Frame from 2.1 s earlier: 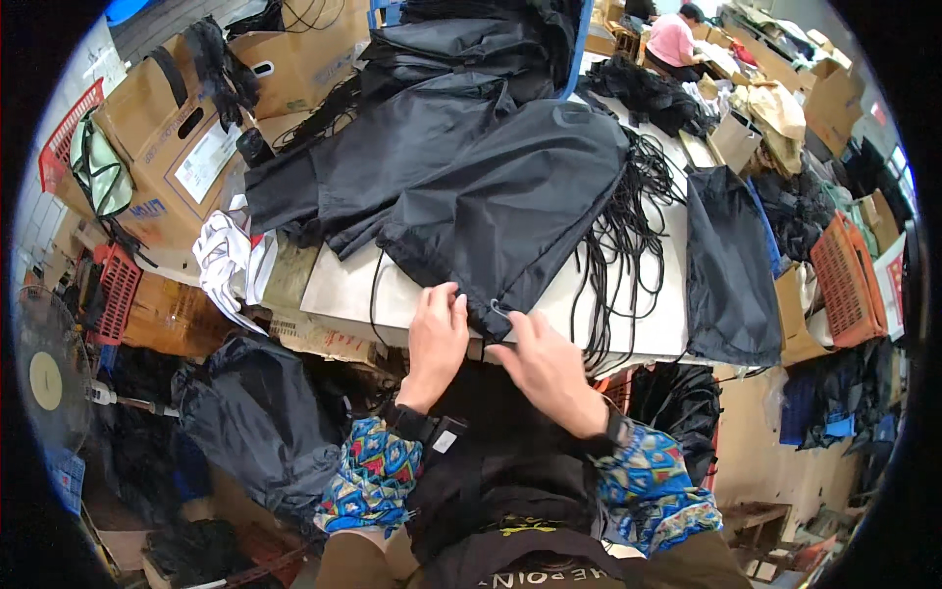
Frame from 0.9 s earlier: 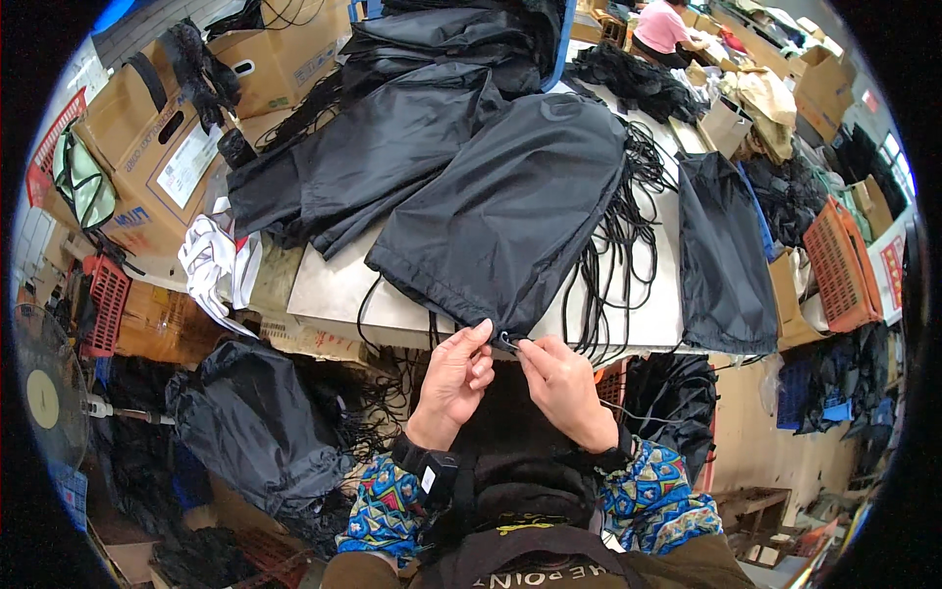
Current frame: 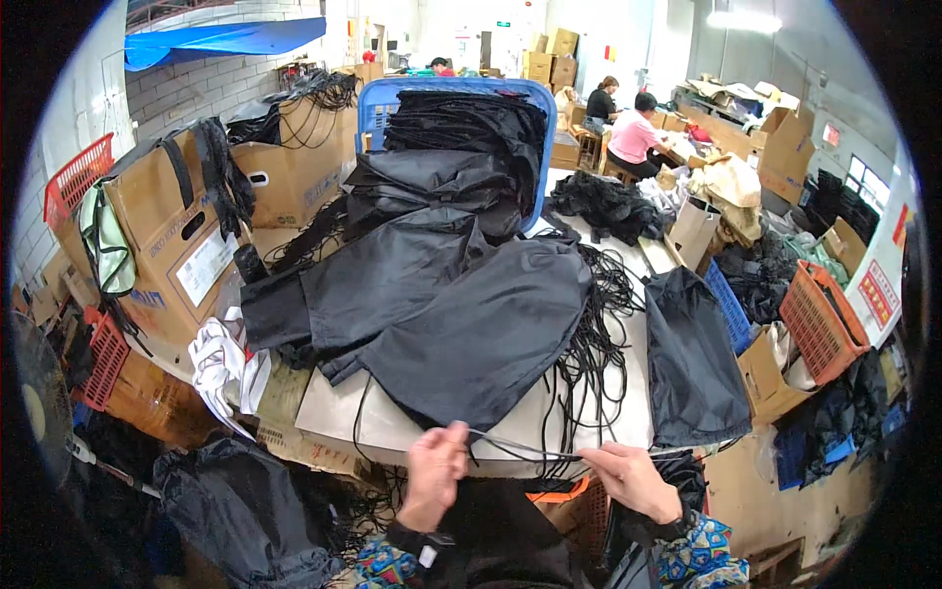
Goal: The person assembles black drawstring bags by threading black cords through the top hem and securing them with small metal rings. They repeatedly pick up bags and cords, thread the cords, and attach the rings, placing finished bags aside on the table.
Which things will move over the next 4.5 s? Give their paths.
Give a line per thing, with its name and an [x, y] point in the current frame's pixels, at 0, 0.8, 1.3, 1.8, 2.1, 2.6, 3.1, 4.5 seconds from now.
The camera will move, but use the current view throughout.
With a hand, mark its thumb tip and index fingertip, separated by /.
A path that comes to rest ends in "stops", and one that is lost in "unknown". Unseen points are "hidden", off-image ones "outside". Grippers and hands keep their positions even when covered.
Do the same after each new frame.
black drawstring bag: [483, 336] [505, 355] [579, 353] [527, 354] [525, 377] [525, 367] [518, 365] [526, 364]
metal threading needle with loop: [537, 452] [444, 404] [630, 330] [828, 473] [743, 471] [538, 425] [529, 424] [542, 498]
black cord: [358, 420] [394, 434] [601, 409] [618, 466] [440, 470] [533, 458] [535, 457] hidden
left hand: [460, 423]/[456, 441] [479, 418]/[484, 457] [543, 427]/[536, 417] [439, 393]/[440, 386] [445, 499]/[451, 491] [480, 481]/[453, 485] [498, 478]/[497, 487] [503, 467]/[500, 483]
right hand: [590, 469]/[580, 454] [520, 462]/[519, 451] [614, 362]/[640, 306] [848, 462]/[848, 457] [652, 445]/[639, 450] [530, 429]/[522, 419] [525, 423]/[517, 417] [516, 487]/[520, 466]

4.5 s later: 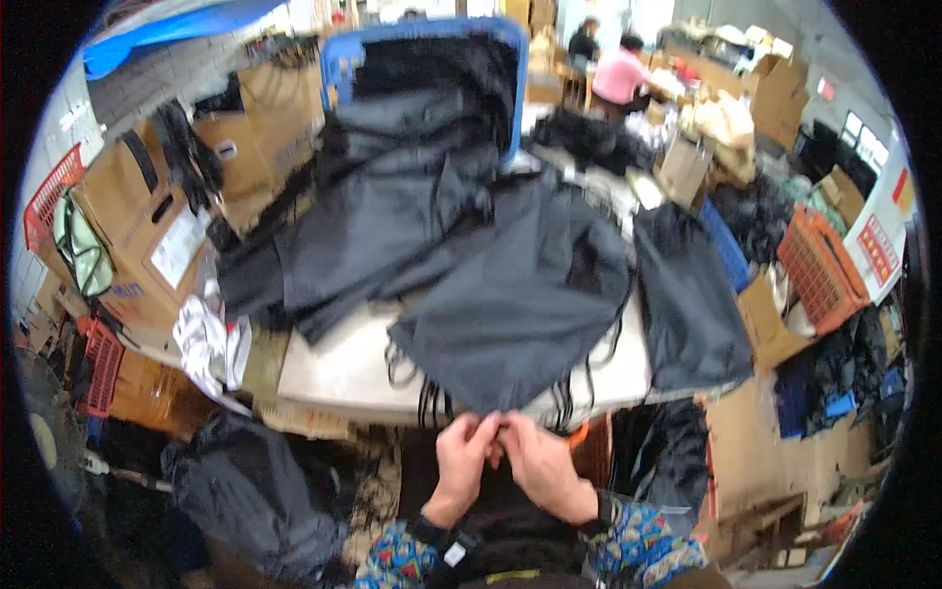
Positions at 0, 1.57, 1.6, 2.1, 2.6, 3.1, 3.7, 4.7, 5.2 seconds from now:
black drawstring bag: [512, 302] [577, 345] [573, 351] [556, 339] [503, 329] [499, 392] [601, 357] [697, 298] [683, 297]
metal threading needle with loop: [537, 449] [569, 264] [569, 279] [861, 292] [690, 328] [543, 343] hidden [699, 326] [696, 315]
black cord: hidden [563, 300] [566, 308] [763, 309] [718, 407] [401, 478] [453, 499] [647, 407] [637, 382]
left hand: [494, 417]/[492, 434] [517, 406]/[510, 398] [514, 405]/[506, 399] [462, 350]/[430, 308] [406, 351]/[413, 337] [405, 475]/[415, 469] [474, 486]/[472, 476] [639, 459]/[627, 456] [573, 513]/[580, 477]
right hand: [508, 438]/[511, 415] [552, 302]/[540, 272] [556, 311]/[539, 288] [874, 296]/[870, 270] [787, 402]/[786, 386] [533, 348]/[521, 329] [670, 383]/[682, 389] [707, 316]/[700, 311] [703, 307]/[693, 302]

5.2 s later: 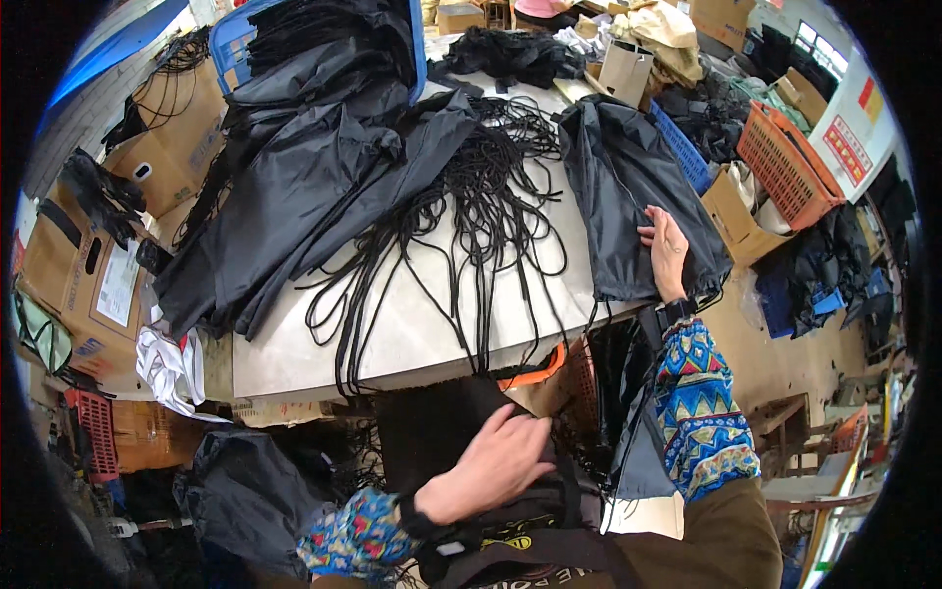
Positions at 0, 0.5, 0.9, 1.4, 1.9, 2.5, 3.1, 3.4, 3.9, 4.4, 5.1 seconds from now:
metal threading needle with loop: [655, 221] hidden hidden hidden hidden [610, 322] [572, 295] [574, 355] [489, 400] [434, 472] [423, 442]
black cord: hidden hidden hidden hidden hidden [530, 282] [547, 285] [532, 258] [285, 454] [324, 433] [350, 464]
bundle of black cords: [471, 214] [471, 214] [471, 214] [450, 232] [420, 254] [434, 244] stops
left hand: [552, 464]/[551, 423] [576, 381]/[575, 368] [433, 273]/[433, 316] [327, 247]/[335, 269] [479, 291]/[478, 282] [369, 229]/[367, 212] [542, 317]/[530, 285] [539, 264]/[536, 264] [280, 410]/[278, 401] [379, 427]/[390, 412] [400, 448]/[406, 441]
right hand: [661, 211]/[649, 208] [632, 256]/[622, 217] [659, 267]/[650, 257] [634, 243]/[633, 242] [561, 254]/[551, 222] [604, 332]/[595, 341] [562, 297]/[569, 298] [567, 356]/[561, 374] [488, 405]/[477, 403] [434, 478]/[428, 472] [423, 450]/[424, 456]

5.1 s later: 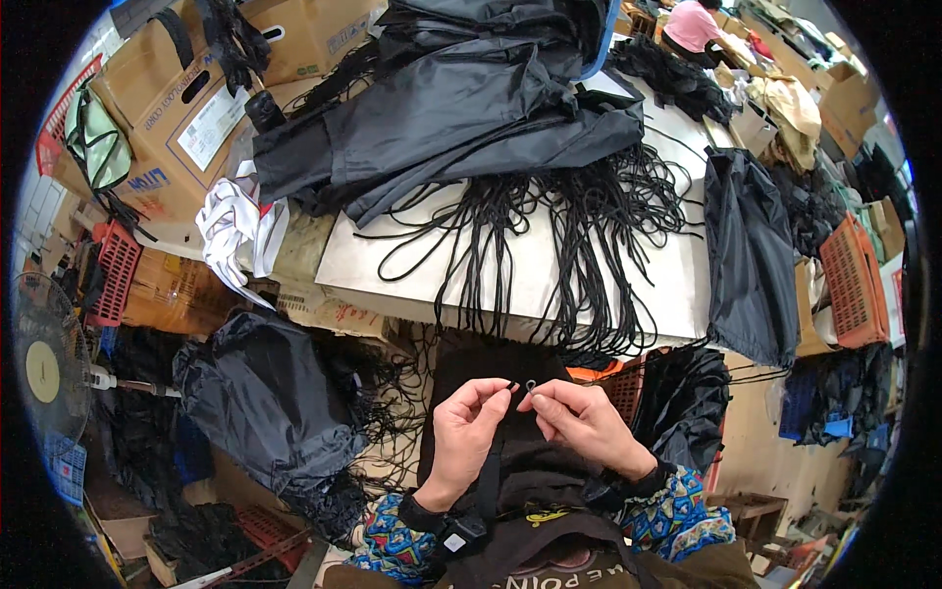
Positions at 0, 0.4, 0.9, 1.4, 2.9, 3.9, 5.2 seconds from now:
black drawstring bag: [437, 121] [437, 121] [437, 121] [437, 121] [519, 206] [538, 194] [518, 207]
metal threading needle with loop: [534, 393] [522, 401] [526, 403] [537, 403] [517, 280] [565, 330] [589, 357]
black cord: [509, 390] [513, 394] [519, 394] hidden hidden hidden [585, 337]
left hand: [503, 393]/[509, 388] [510, 399]/[516, 396] [511, 402]/[524, 386] [525, 396]/[533, 396] [479, 345]/[471, 340] [552, 336]/[541, 338] [545, 318]/[551, 322]
right hand: [536, 400]/[526, 408] [533, 403]/[520, 424] [532, 403]/[523, 426] [530, 414]/[529, 434] [542, 302]/[529, 282] [562, 343]/[566, 341] [586, 363]/[591, 359]

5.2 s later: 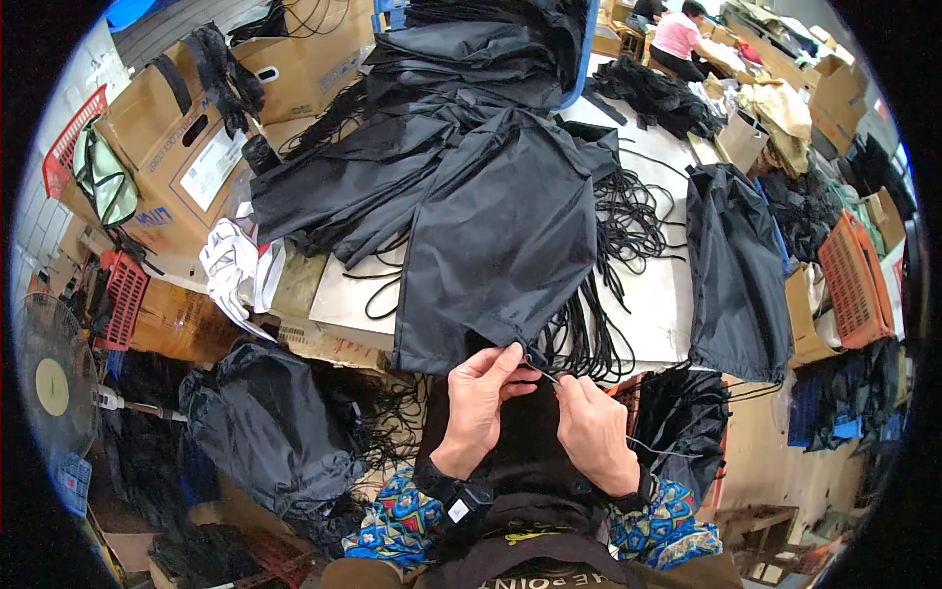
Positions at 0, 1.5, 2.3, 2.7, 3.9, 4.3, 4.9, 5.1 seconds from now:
black drawstring bag: [493, 243] [520, 234] [461, 246] [466, 254] [532, 246] [548, 225] [571, 229] [574, 226]
metal threading needle with loop: [562, 386] [559, 399] [584, 384] [620, 372] [742, 293] [795, 433] [584, 367] [576, 370]
black cord: [539, 370] hidden hidden hidden [688, 310] [673, 418] [588, 384] [582, 385]
left hand: [516, 350]/[523, 353] [521, 330]/[515, 368] [487, 298]/[494, 327] [512, 314]/[525, 362] [540, 350]/[562, 324] [426, 305]/[444, 280] [566, 358]/[561, 369] [565, 366]/[561, 368]
right hand: [559, 391]/[564, 387] [568, 399]/[563, 415] [597, 390]/[588, 405] [630, 372]/[630, 391] [735, 296]/[718, 273] [811, 417]/[807, 407] [574, 379]/[575, 371] [573, 375]/[569, 369]

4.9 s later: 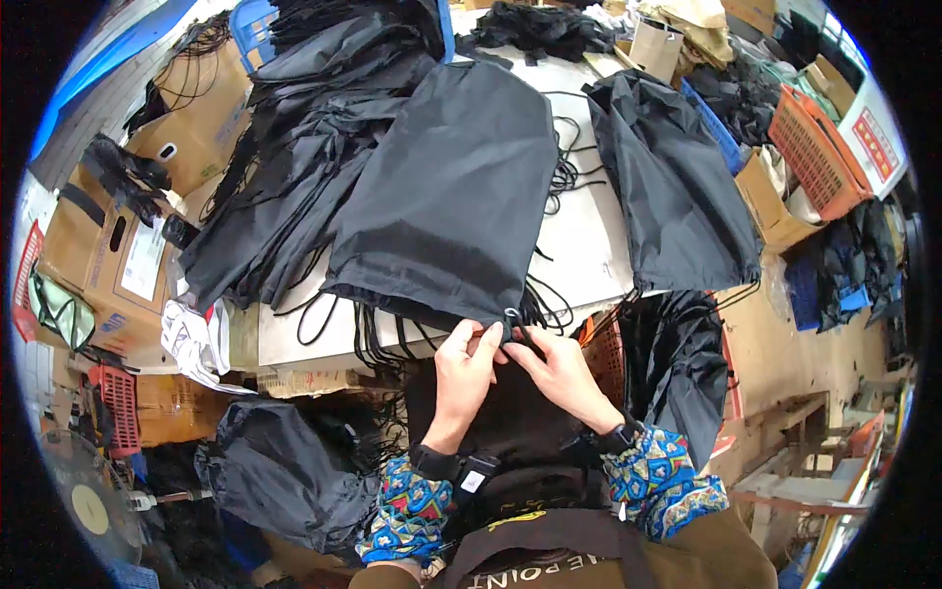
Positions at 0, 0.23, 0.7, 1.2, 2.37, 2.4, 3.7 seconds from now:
black drawstring bag: [449, 199] [446, 196] [439, 200] [436, 199] [439, 213] [431, 211] [511, 196]
metal threading needle with loop: [523, 331] [511, 338] [535, 361] [570, 380] [503, 354] [506, 357] [842, 162]
black cord: [533, 348] [523, 351] [517, 353] hidden [311, 318] [311, 318] [685, 271]
left hand: [498, 328]/[499, 340] [495, 338]/[494, 340] [482, 331]/[489, 331] [486, 338]/[494, 338] [435, 319]/[454, 342] [421, 316]/[442, 338] [403, 288]/[434, 296]
right hand: [515, 347]/[516, 338] [509, 344]/[505, 339] [530, 366]/[533, 361] [510, 359]/[513, 348] [544, 371]/[531, 352] [549, 374]/[537, 355] unknown

